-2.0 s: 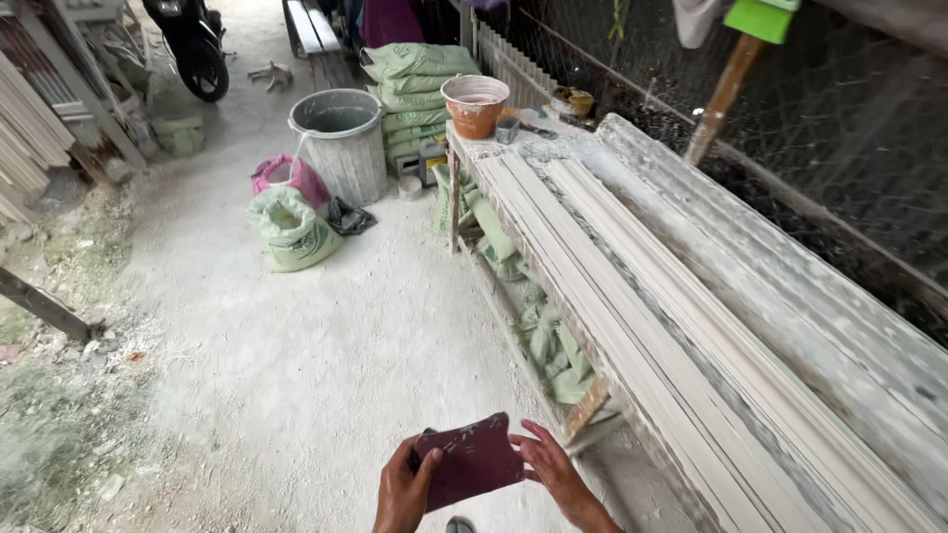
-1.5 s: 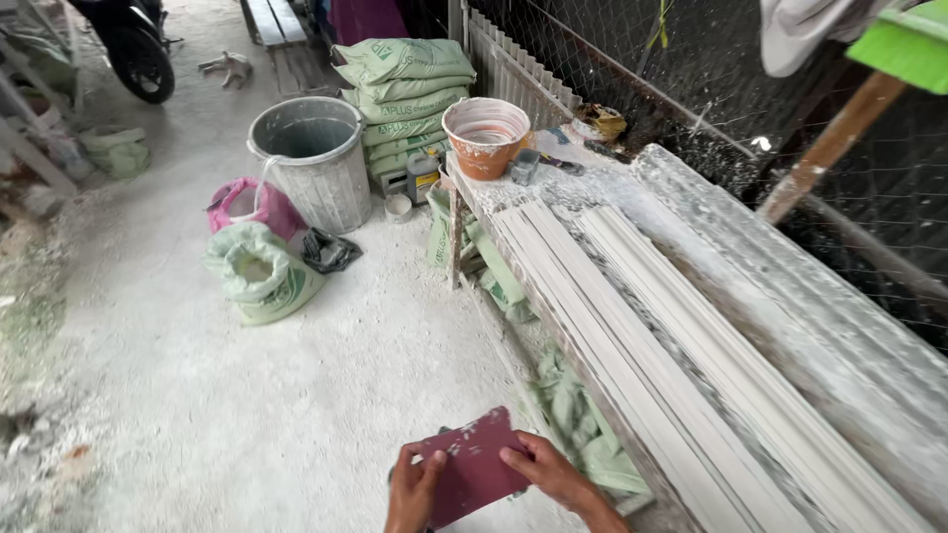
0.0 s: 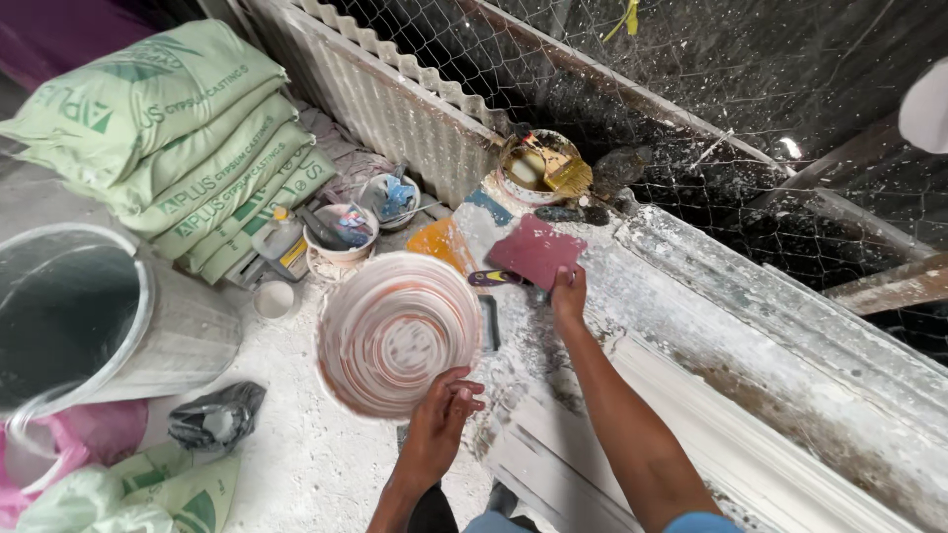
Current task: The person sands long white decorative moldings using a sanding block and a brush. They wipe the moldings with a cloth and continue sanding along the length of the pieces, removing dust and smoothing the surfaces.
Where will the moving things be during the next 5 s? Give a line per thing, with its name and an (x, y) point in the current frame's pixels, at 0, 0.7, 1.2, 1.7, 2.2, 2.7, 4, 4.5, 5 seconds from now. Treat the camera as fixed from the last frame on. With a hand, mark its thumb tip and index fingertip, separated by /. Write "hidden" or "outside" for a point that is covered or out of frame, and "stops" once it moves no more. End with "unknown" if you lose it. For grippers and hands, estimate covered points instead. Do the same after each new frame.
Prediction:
orange plaster-coated bucket: (400, 336) (404, 337) (389, 310) (412, 267) (427, 192) (463, 197) (462, 207) stops
gray metal scraper plate: (487, 323) (502, 312) (513, 303) (411, 257) (415, 225) (453, 229) stops
white cloth: (926, 110) hidden hidden hidden hidden hidden outside (632, 425) (375, 470)
left hand: (465, 389)/(470, 370) (319, 295)/(319, 291) (308, 305)/(310, 311) (339, 277)/(338, 285) (371, 228)/(375, 234) (415, 244)/(417, 245) outside outside outside/(220, 508)
right hand: (562, 266)/(565, 263) (498, 377)/(495, 351) (509, 339)/(511, 329) (395, 286)/(400, 279) (531, 266)/(536, 259) (559, 392)/(562, 386) (866, 442)/(851, 410) (736, 373)/(713, 366) (454, 445)/(462, 442)

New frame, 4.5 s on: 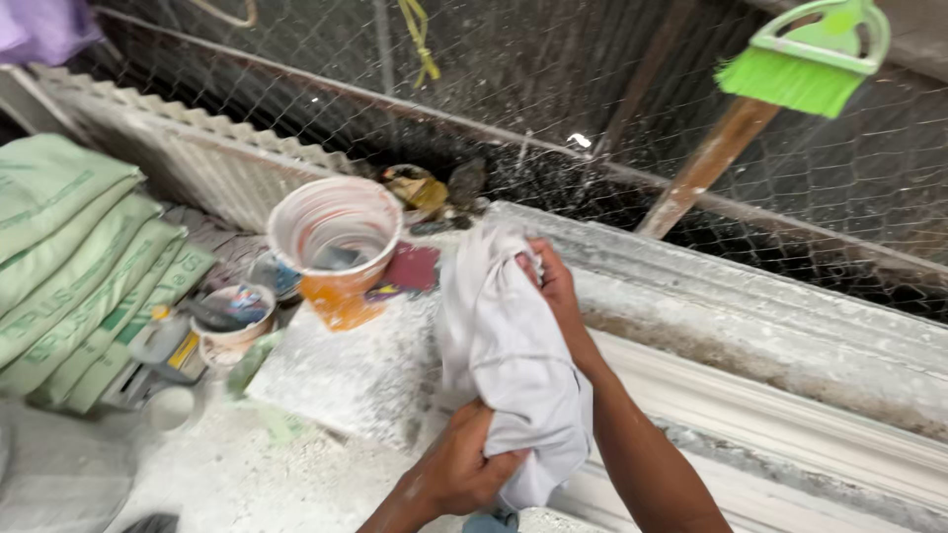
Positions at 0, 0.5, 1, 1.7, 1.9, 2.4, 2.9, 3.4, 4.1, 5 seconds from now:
white cloth: (511, 355) (235, 524) outside (285, 516) (283, 473) (255, 474) (250, 509) outside outside (358, 523)
left hand: (516, 451)/(525, 407) outside outside (268, 515)/(289, 473) (265, 472)/(282, 434) (237, 445)/(247, 414) outside/(263, 513) outside/(355, 512) (343, 506)/(359, 486) (369, 494)/(387, 480)
right hand: (532, 259)/(524, 264) (349, 391)/(361, 396) (300, 381)/(308, 378) (275, 318)/(274, 311) (330, 366)/(306, 368) (289, 437)/(296, 429) (320, 507)/(321, 491) (322, 522)/(322, 504) (355, 446)/(362, 394) outside/(369, 494)

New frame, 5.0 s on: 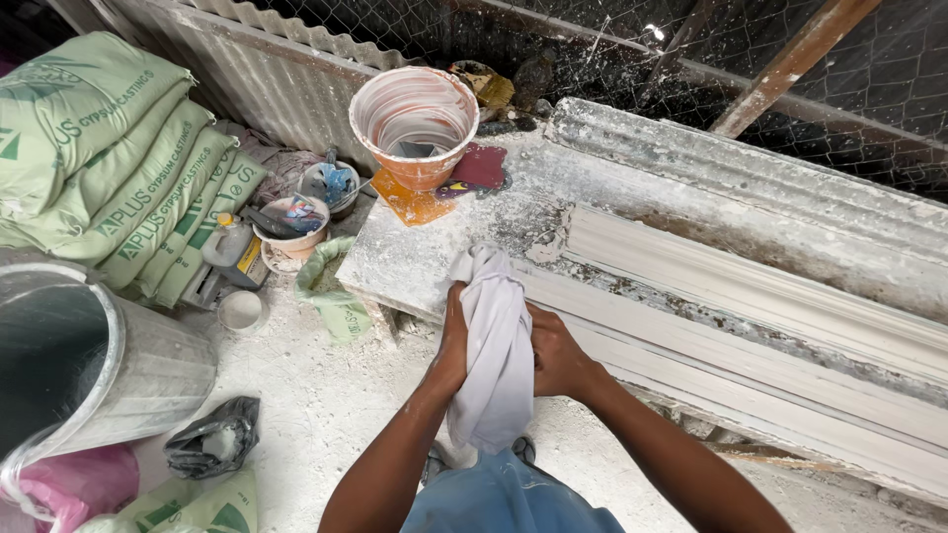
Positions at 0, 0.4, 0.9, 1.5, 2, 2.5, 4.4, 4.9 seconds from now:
white cloth: (493, 348) (537, 355) (496, 295) (520, 269) (446, 302) (470, 283) hidden (712, 21)
left hand: (505, 324)/(520, 312) (527, 247)/(528, 261) (540, 243)/(538, 223) (425, 218)/(488, 182) (493, 310)/(479, 253) (480, 345)/(425, 272) unknown
right hand: (503, 367)/(498, 329) (517, 319)/(505, 289) (548, 237)/(516, 233) (512, 271)/(489, 249) (498, 270)/(485, 257) (453, 322)/(437, 304) (681, 270)/(667, 265) (623, 279)/(612, 278)

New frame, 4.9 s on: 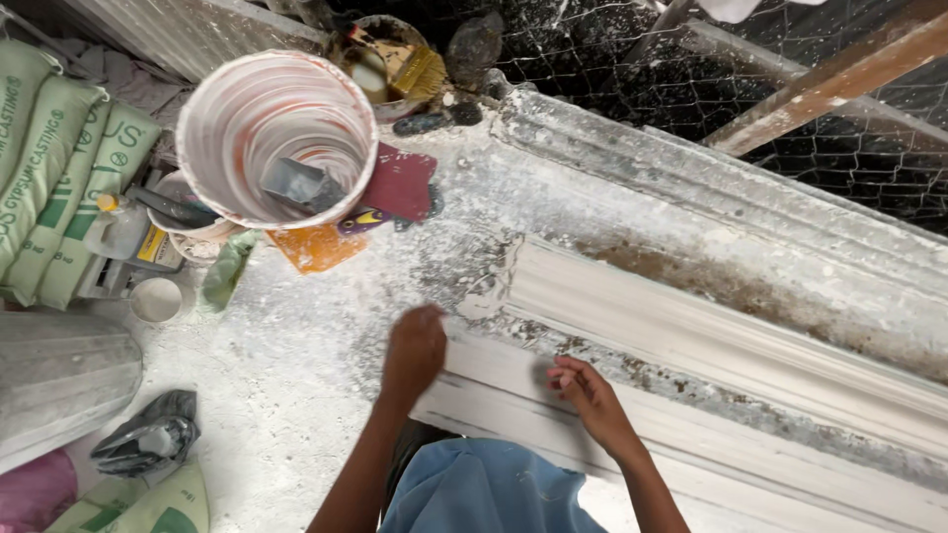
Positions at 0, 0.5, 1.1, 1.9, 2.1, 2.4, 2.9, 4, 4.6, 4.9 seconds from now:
putty knife with purple and yellow handle: (370, 218) (383, 215) (382, 300) (263, 337) (191, 301) (286, 333) (357, 422) (392, 411) (394, 401) (397, 393)
left hand: (438, 326)/(442, 314) (372, 229)/(368, 220) (367, 337)/(366, 310) (266, 351)/(269, 337) (226, 340)/(194, 307) (294, 372)/(280, 342) (370, 474)/(356, 434) (383, 462)/(400, 424) (382, 446)/(403, 409) (386, 438)/(406, 398)
right hand: (565, 376)/(556, 361) (507, 419)/(504, 404) (468, 398)/(465, 384) (436, 378)/(432, 361) (453, 378)/(452, 361) (472, 384)/(471, 365) (457, 396)/(445, 380) (451, 402)/(448, 396) (449, 403)/(447, 394) (437, 395)/(436, 384)

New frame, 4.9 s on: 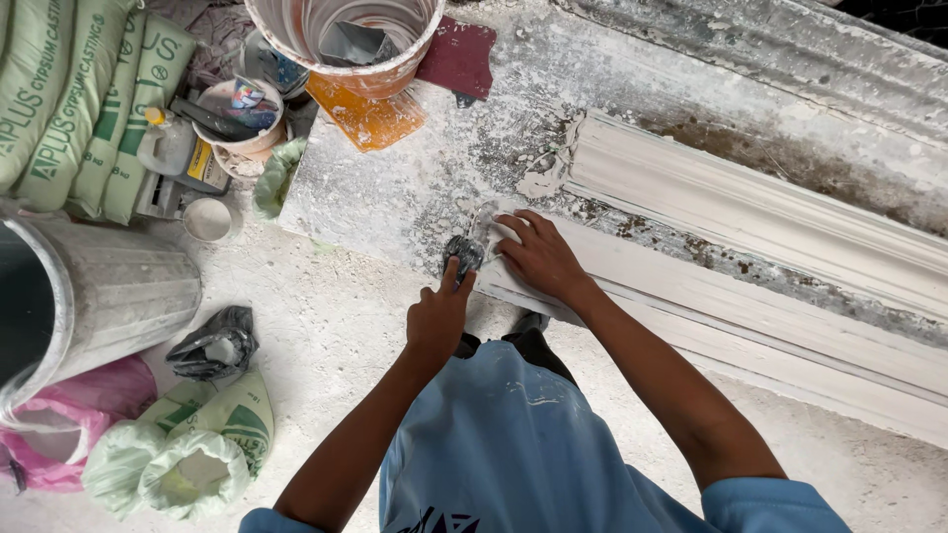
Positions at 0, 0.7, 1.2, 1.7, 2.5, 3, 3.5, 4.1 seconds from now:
putty knife with purple and yellow handle: (462, 261) (453, 275) (469, 233) (468, 232) (490, 205) (467, 200) (455, 260) (384, 198)
left hand: (453, 303)/(471, 266) (449, 312)/(464, 276) (461, 278)/(475, 246) (467, 264)/(482, 232) (455, 237)/(487, 221) (451, 248)/(478, 211) (447, 286)/(453, 253) (386, 214)/(369, 177)
right hand: (503, 258)/(502, 248) (486, 254)/(478, 244) (504, 259)/(506, 249) (505, 261)/(507, 252) (497, 268)/(500, 260) (495, 266)/(496, 258) (497, 261)/(498, 255) (495, 251)/(490, 231)

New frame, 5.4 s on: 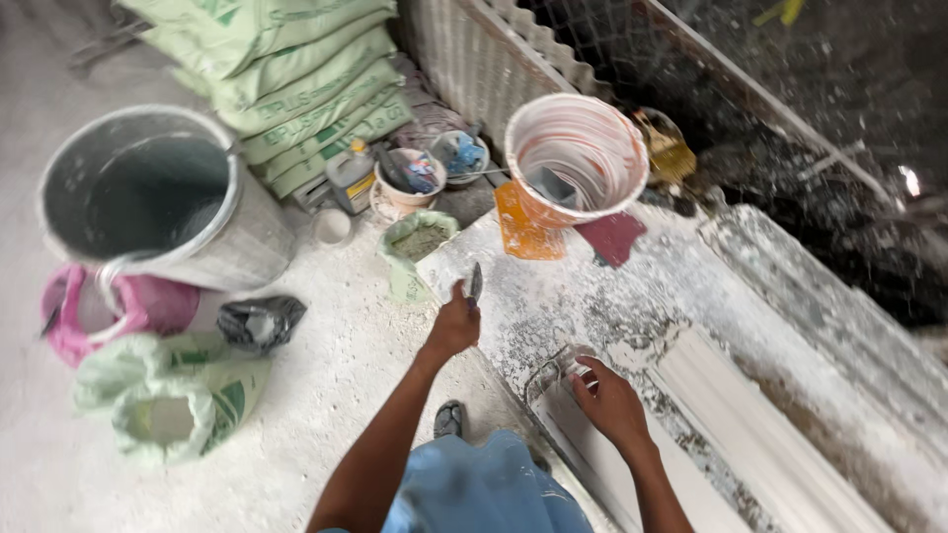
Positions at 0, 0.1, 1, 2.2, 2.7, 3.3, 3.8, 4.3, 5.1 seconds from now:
putty knife with purple and yellow handle: (474, 290) (453, 288) (395, 407) (591, 334) (588, 336) (604, 352) (628, 378) (650, 397) (625, 375)
left hand: (474, 306)/(463, 285) (457, 303)/(443, 288) (394, 421)/(389, 420) (546, 332)/(589, 339) (548, 322)/(582, 343) (572, 332)/(595, 361) (593, 352)/(615, 385) (621, 376)/(640, 408) (603, 353)/(618, 386)
right hand: (572, 378)/(578, 359) (568, 379)/(571, 359) (533, 389)/(527, 379) outside/(708, 529) (590, 416)/(609, 400) (568, 404)/(595, 385) (564, 403)/(589, 381) (579, 426)/(597, 411) (650, 501)/(685, 508)

